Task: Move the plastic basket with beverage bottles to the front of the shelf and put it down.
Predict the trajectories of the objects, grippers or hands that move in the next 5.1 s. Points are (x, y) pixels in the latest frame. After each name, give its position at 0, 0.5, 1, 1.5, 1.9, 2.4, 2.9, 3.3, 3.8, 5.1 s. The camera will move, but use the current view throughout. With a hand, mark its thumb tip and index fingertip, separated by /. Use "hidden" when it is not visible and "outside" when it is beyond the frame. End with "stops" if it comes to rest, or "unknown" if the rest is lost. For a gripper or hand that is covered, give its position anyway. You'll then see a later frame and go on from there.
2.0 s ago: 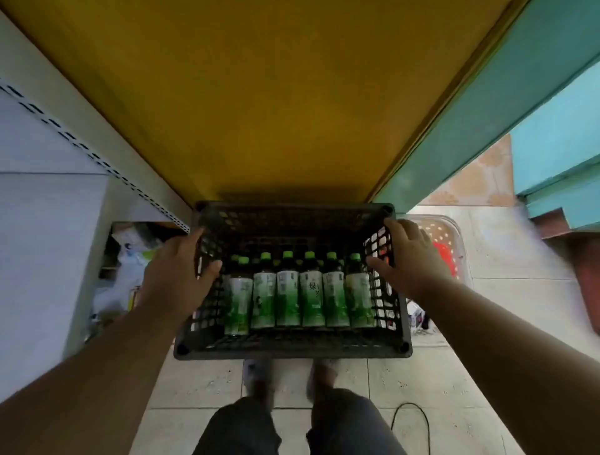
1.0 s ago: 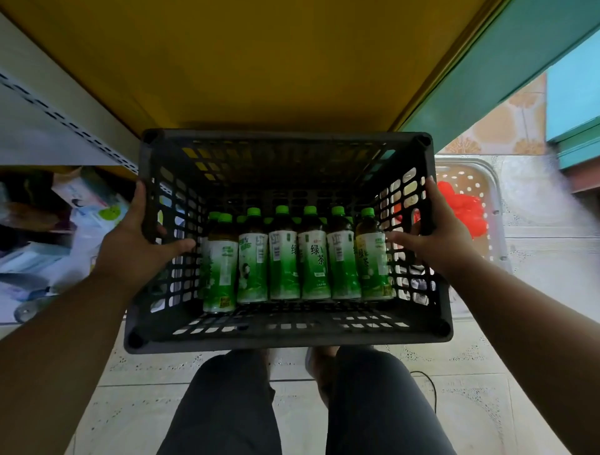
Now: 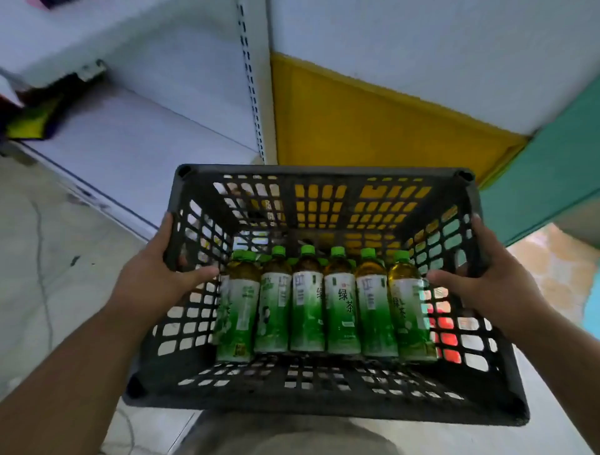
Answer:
black plastic basket: (325, 291) (7, 448) outside outside outside outside outside hidden hidden hidden
left hand: (219, 268)/(170, 206) outside outside outside outside outside unknown
right hand: (435, 278)/(478, 209) (138, 338)/(170, 205) outside outside outside outside outside unknown

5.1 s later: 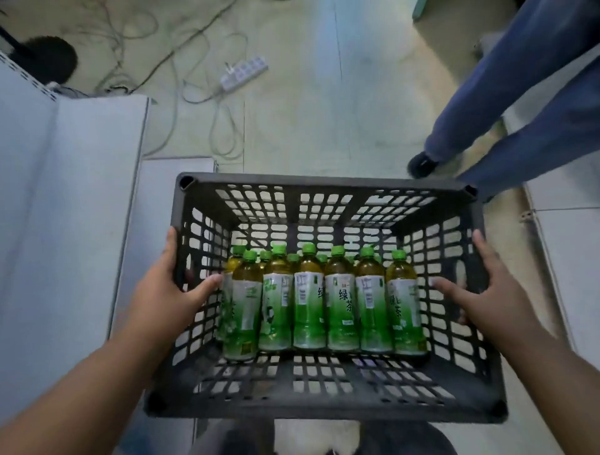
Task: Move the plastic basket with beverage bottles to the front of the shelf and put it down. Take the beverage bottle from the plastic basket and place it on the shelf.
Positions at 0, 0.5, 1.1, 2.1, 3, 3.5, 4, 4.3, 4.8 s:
black plastic basket: (326, 294) (305, 274) (303, 273) (299, 267) stops
green tea bottle: (244, 307) (244, 307) (244, 307) (262, 288) (79, 408) outside outside outside outside
left hand: (222, 275)/(169, 223) (249, 269)/(224, 245) (250, 271)/(225, 246) (256, 289)/(227, 260) (144, 383)/(80, 351) (43, 439)/outside outside (28, 452)/outside (28, 450)/outside
right hand: (435, 283)/(481, 223) (354, 261)/(372, 233) (345, 264)/(370, 233) (250, 275)/(268, 257) (53, 417)/(39, 367) outside outside outside outside

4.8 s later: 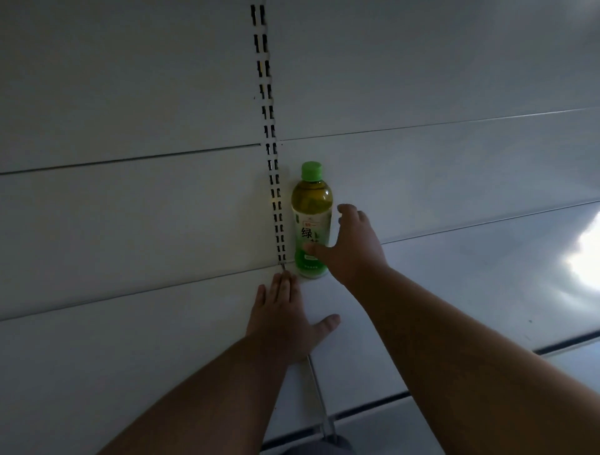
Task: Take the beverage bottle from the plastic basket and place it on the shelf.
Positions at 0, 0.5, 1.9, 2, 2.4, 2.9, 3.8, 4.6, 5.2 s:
green tea bottle: hidden hidden outside outside outside (535, 406) (364, 241) (345, 217) (345, 217)
left hand: (335, 315)/(290, 267) outside/(593, 364) outside outside outside outside/(386, 339) (378, 347)/(323, 288) (380, 341)/(332, 285) outside
right hand: (305, 247)/(336, 209) outside outside outside outside (468, 381)/(520, 290) (348, 263)/(374, 237) (379, 282)/(403, 229) outside

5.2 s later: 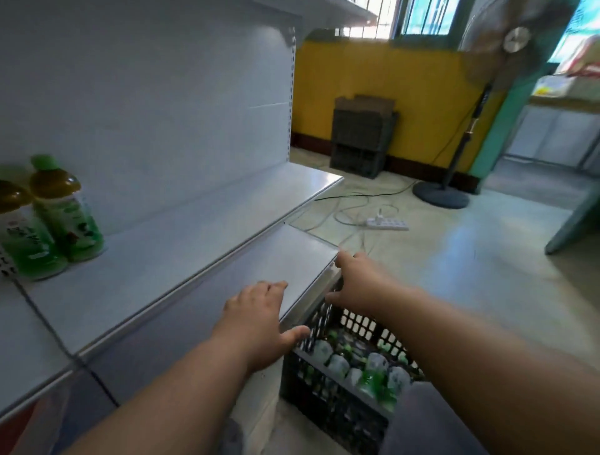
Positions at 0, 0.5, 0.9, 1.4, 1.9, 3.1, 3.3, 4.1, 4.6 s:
green tea bottle: (374, 373) (374, 373) (375, 376) (370, 378) (355, 298) (127, 211) (120, 211) (105, 198) (105, 198)
left hand: (310, 323)/(286, 274) (361, 351)/(337, 311) (365, 350)/(337, 314) (365, 353)/(336, 317) (349, 341)/(318, 298) (146, 269)/(101, 258) (146, 269)/(101, 258) (148, 269)/(109, 253) (323, 307)/(296, 254)
right hand: (325, 296)/(336, 269) (363, 350)/(380, 345) (359, 364)/(388, 352) (356, 370)/(383, 351) (341, 293)/(357, 273) (123, 226)/(136, 189) (127, 237)/(137, 223) (148, 229)/(152, 203) (344, 282)/(345, 240)

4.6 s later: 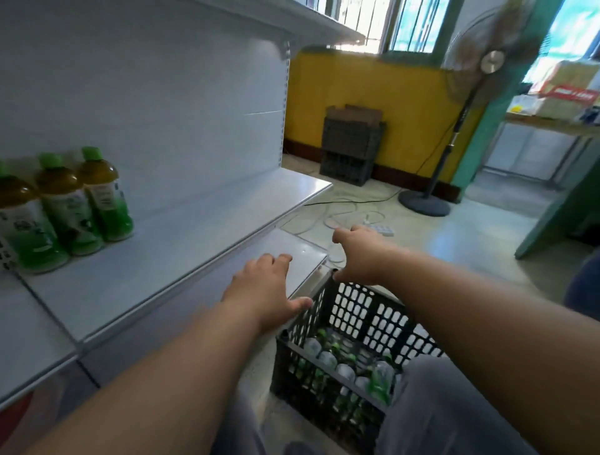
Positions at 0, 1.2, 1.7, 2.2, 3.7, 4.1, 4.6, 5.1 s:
green tea bottle: (382, 378) (378, 391) (363, 283) (240, 235) (138, 183) stops
left hand: (313, 297)/(289, 250) (379, 358)/(348, 322) (363, 330)/(327, 289) (254, 284)/(201, 248) (175, 252)/(129, 238) (191, 240)/(169, 221) (353, 315)/(329, 280) (390, 362)/(369, 329)
right hand: (332, 276)/(333, 239) (367, 372)/(387, 361) (347, 277)/(361, 254) (214, 228)/(239, 194) (138, 209)/(150, 192) (203, 237)/(199, 207) (366, 302)/(372, 272) (397, 358)/(413, 355)

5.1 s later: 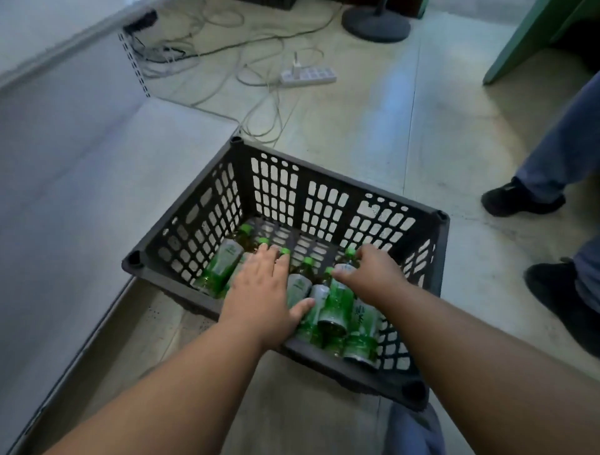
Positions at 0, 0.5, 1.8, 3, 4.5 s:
green tea bottle: (340, 293) (335, 300) hidden outside hidden
left hand: (315, 292)/(284, 244) (316, 288)/(277, 239) outside outside (205, 264)/(153, 174)
right hand: (331, 270)/(355, 256) (316, 285)/(350, 257) unknown

